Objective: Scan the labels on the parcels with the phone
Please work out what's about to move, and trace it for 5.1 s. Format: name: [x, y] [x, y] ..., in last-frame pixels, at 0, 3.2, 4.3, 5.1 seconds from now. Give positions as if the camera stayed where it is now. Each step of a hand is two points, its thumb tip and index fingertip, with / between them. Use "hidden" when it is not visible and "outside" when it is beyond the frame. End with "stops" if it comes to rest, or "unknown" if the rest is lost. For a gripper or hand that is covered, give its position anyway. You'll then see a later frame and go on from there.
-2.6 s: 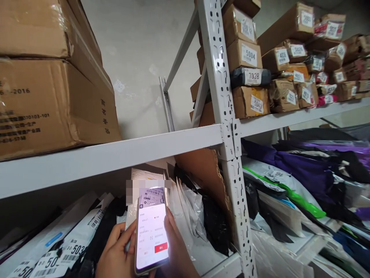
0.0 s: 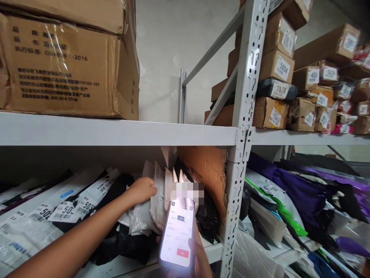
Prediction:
smartphone: [179, 234] [185, 214] [162, 248] [160, 243]
flat white mailer: [139, 210] [150, 181] [130, 213] [130, 213]
translucent white plastic parcel: [157, 199] [154, 201] [138, 210] [135, 208]
left hand: [152, 189]/[148, 192] [152, 190]/[145, 201] [149, 185]/[170, 188] [153, 189]/[169, 189]
right hand: [187, 235]/[185, 213] [198, 223]/[187, 203] [184, 273]/[161, 231] [174, 251]/[160, 231]

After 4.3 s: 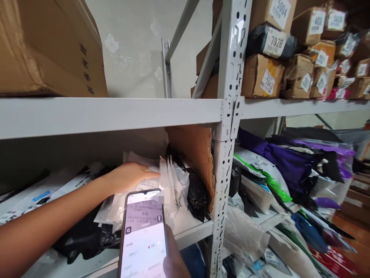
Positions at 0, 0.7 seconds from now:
right hand: [163, 263]/[146, 221] [158, 239]/[147, 220]

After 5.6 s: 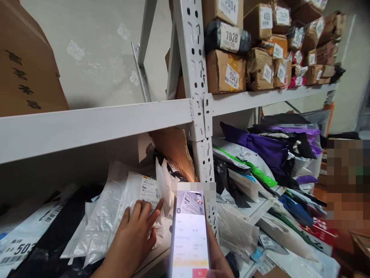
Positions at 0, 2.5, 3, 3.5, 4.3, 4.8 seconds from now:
smartphone: [190, 238] [148, 244] [151, 253] [182, 247] [182, 243] [182, 241]
white parcel with yellow-marked label: [142, 199] hidden hidden [141, 197] [142, 194] [146, 193]
right hand: [207, 270]/[192, 210] [151, 256]/[149, 216] outside/[153, 215] outside/[182, 216] unknown

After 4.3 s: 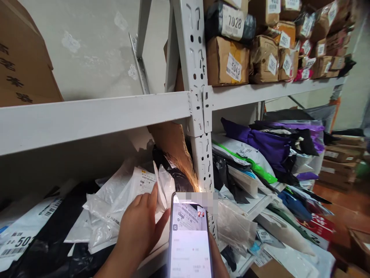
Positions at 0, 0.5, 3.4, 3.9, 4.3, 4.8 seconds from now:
smartphone: [179, 238] [180, 236] hidden hidden hidden [176, 222]
small white plastic parcel: [165, 185] [167, 182] [169, 190] [165, 192] [161, 188] [157, 179]
left hand: [160, 206]/[155, 186] [142, 196]/[143, 189] [145, 196]/[162, 177] [159, 187]/[157, 190] [154, 202]/[150, 204] [149, 212]/[150, 215]

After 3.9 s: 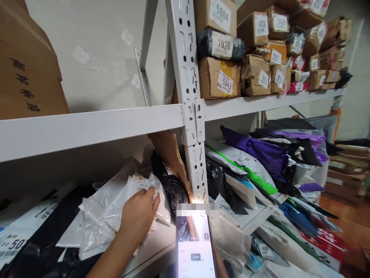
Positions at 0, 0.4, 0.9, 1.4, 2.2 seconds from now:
smartphone: hidden hidden [165, 231] [165, 233] [166, 242]
white parcel with yellow-marked label: [138, 193] [132, 196] [130, 198] stops
small white plastic parcel: [160, 199] [156, 196] [153, 186] stops
left hand: [154, 194]/[153, 197] [147, 209]/[144, 211] [143, 219]/[143, 223] [146, 218]/[146, 218] [140, 215]/[143, 218]

